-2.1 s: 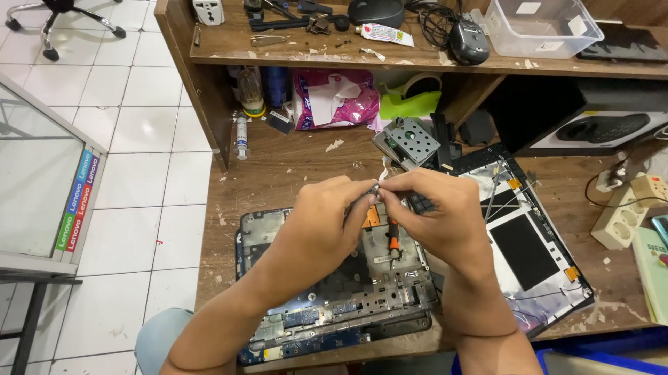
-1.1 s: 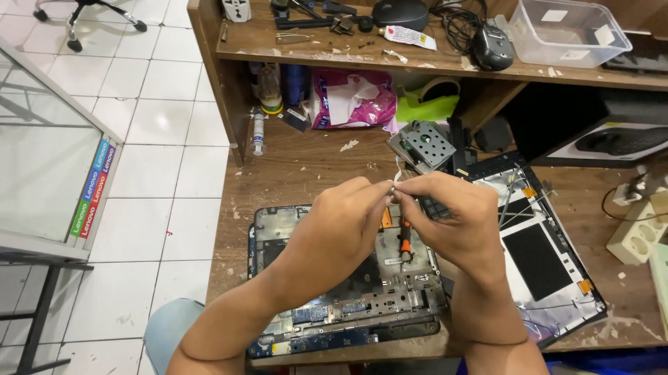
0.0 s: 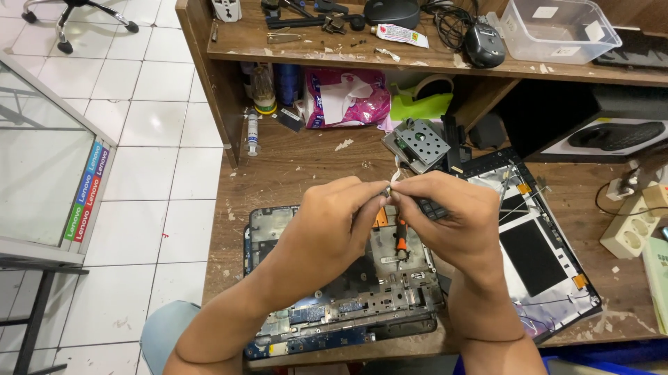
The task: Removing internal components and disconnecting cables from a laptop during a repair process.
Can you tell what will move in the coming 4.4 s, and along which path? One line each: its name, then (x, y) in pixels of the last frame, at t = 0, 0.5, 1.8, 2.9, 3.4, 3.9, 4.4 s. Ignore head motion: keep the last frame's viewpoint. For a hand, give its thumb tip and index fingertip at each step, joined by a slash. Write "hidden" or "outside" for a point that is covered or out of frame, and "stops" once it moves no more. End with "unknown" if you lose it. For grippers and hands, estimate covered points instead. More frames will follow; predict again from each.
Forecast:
white ribbon cable: (397, 174) (400, 169) (411, 170) (433, 171) (421, 179) stops
small narrow blue circuit board: (387, 193) (392, 191) (400, 186) (412, 207) (404, 206) (387, 198) (386, 206)
left hand: (383, 198)/(393, 190) (385, 199)/(396, 186) (392, 195)/(400, 175) (405, 213)/(423, 183) (398, 215)/(417, 194) (394, 200)/(414, 184) (401, 202)/(415, 184)
right hand: (398, 189)/(391, 193) (399, 186)/(396, 191) (409, 183)/(411, 185) (428, 189)/(425, 196) (423, 192)/(421, 200) (415, 187)/(415, 192) (410, 187)/(416, 189)

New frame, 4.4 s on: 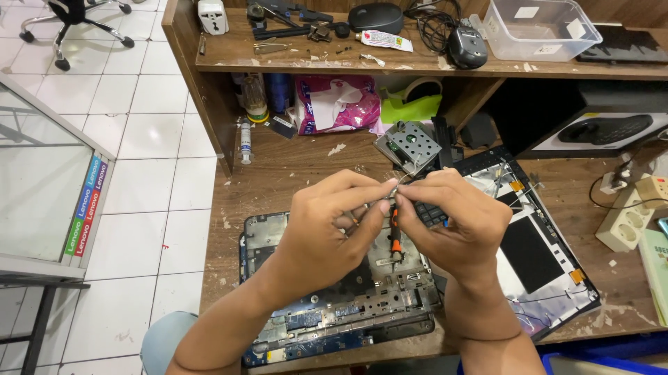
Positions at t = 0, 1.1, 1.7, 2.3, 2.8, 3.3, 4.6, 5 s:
white ribbon cable: (406, 177) (399, 176) (403, 180) (408, 192) (413, 189) (392, 168) (375, 145) (377, 144)
small narrow blue circuit board: (371, 208) (367, 208) (370, 207) (383, 218) (381, 208) (351, 203) (346, 176) (349, 174)
left hand: (385, 204)/(398, 186) (383, 200)/(393, 178) (386, 205)/(396, 187) (390, 225)/(403, 217) (383, 211)/(397, 207) (365, 192)/(376, 180) (351, 176)/(359, 168) (353, 173)/(360, 162)
right hand: (395, 189)/(401, 191) (397, 179)/(397, 183) (408, 186)/(402, 193) (409, 205)/(414, 213) (421, 199)/(425, 206) (424, 203)/(427, 208) (431, 142)/(426, 149) (426, 147)/(422, 154)

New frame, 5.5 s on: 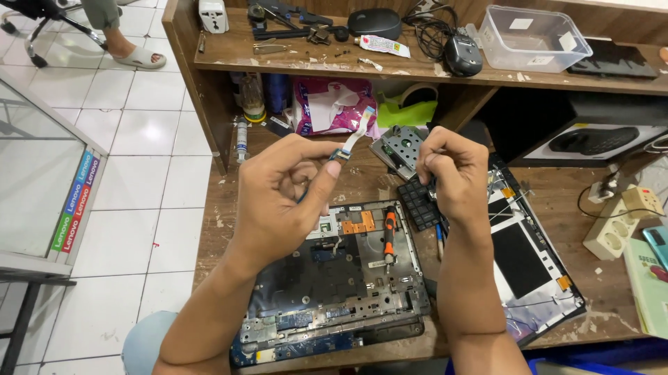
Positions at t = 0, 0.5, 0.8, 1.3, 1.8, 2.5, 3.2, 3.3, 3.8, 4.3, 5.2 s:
white ribbon cable: (357, 132) (387, 160) (411, 193) (406, 196) (402, 195) (425, 219) (419, 216) (420, 215) (422, 217) (417, 217) (415, 221)
small narrow blue circuit board: (325, 170) (349, 195) (364, 223) (347, 232) (342, 238) (373, 247) hidden hidden hidden hidden (377, 258)
left hand: (333, 163)/(341, 151) (362, 190)/(371, 175) (378, 222)/(389, 206) (368, 230)/(387, 205) (376, 232)/(384, 230) (396, 247)/(399, 234) (383, 242)/(399, 235) (384, 242)/(399, 235) (368, 237)/(401, 232) (366, 240)/(401, 235) (398, 263)/(392, 226)
right hand: (431, 158)/(423, 173) (442, 184)/(433, 198) (419, 217)/(416, 232) (402, 216)/(396, 227) (395, 221)/(389, 225) (414, 228)/(415, 239) (400, 228)/(402, 238) (400, 226)/(402, 236) (406, 222)/(401, 233) (401, 226)/(399, 237) (437, 222)/(440, 221)

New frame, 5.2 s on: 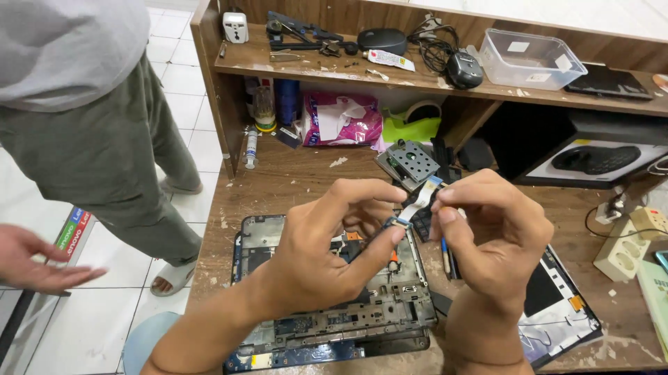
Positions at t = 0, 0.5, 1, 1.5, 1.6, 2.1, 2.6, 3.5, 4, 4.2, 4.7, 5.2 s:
white ribbon cable: (420, 201) (448, 231) (463, 256) (470, 268) (470, 269) (469, 266) (459, 249) (462, 259) (449, 241) (446, 236) (453, 227) (440, 205)
small narrow blue circuit board: (382, 228) (377, 248) (418, 258) (421, 263) (422, 263) (426, 261) (425, 251) (422, 255) (426, 249) (422, 248) (416, 236) (389, 226)
left hand: (403, 233)/(397, 194) (414, 255)/(408, 229) (421, 265)/(413, 260) (421, 277)/(420, 269) (420, 278)/(417, 268) (424, 274)/(416, 271) (424, 262)/(415, 261) (419, 269)/(410, 264) (425, 267)/(415, 257) (424, 262)/(411, 252) (420, 250)/(411, 234) (415, 231)/(409, 212)
right hand: (442, 203)/(445, 200) (431, 238)/(440, 235) (430, 252)/(442, 250) (423, 267)/(449, 278) (427, 269)/(443, 276) (435, 260)/(440, 268) (449, 245)/(436, 252) (426, 247)/(452, 267) (434, 234)/(442, 248) (432, 229)/(437, 241) (429, 244)/(456, 231) (433, 211)/(436, 216)

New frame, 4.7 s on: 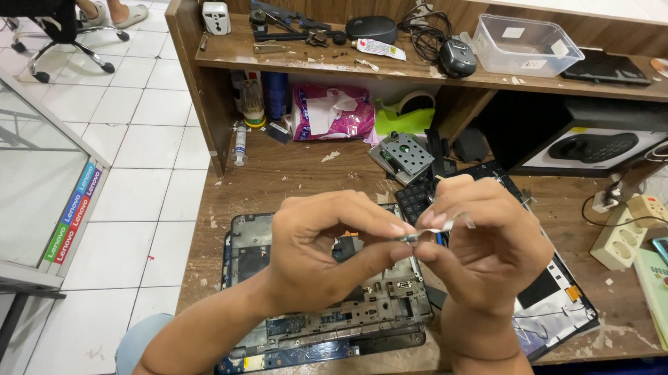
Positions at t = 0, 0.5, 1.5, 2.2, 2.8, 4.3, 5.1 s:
white ribbon cable: (444, 227) (431, 203) (433, 204) (463, 202) (466, 221) (443, 223) (444, 228)
small narrow blue circuit board: (404, 239) (377, 227) (375, 230) (372, 238) stops
left hand: (409, 253)/(398, 236) (404, 231)/(398, 211) (400, 230)/(387, 223) (402, 239)/(389, 229) (398, 244)/(390, 225) (400, 239)/(399, 233) (403, 241)/(400, 234)
right hand: (419, 246)/(447, 231) (423, 209)/(427, 214) (416, 211)/(436, 221) (446, 206)/(449, 220) (449, 223)/(457, 228) (417, 221)/(446, 235) (418, 222)/(429, 232)

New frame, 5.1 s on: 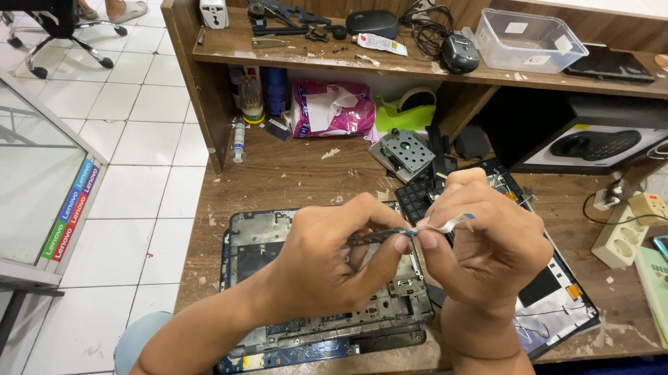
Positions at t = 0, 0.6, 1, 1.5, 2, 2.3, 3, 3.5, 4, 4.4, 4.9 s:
white ribbon cable: (447, 227) (452, 236) (476, 257) (475, 275) (467, 279) (463, 278) (464, 273) (458, 275) (452, 272) (449, 266) (450, 261)
small narrow blue circuit board: (378, 235) (380, 239) (396, 261) (400, 270) (405, 270) (405, 271) (375, 265) (387, 266) (395, 262) (398, 257) (401, 253)
left hand: (405, 241)/(401, 234) (406, 245)/(402, 238) (410, 271)/(411, 261) (413, 277)/(415, 269) (414, 278)/(409, 270) (412, 276)/(404, 272) (392, 272)/(384, 267) (393, 274)/(394, 267) (399, 267)/(399, 264) (399, 264)/(406, 253) (405, 257)/(406, 251)
right hand: (420, 222)/(432, 232) (425, 231)/(436, 239) (448, 249)/(455, 250) (445, 265)/(451, 261) (437, 266)/(440, 263) (434, 264)/(437, 263) (438, 261)/(442, 255) (434, 262)/(440, 258) (428, 259)/(434, 253) (425, 254)/(435, 253) (425, 248)/(436, 247)

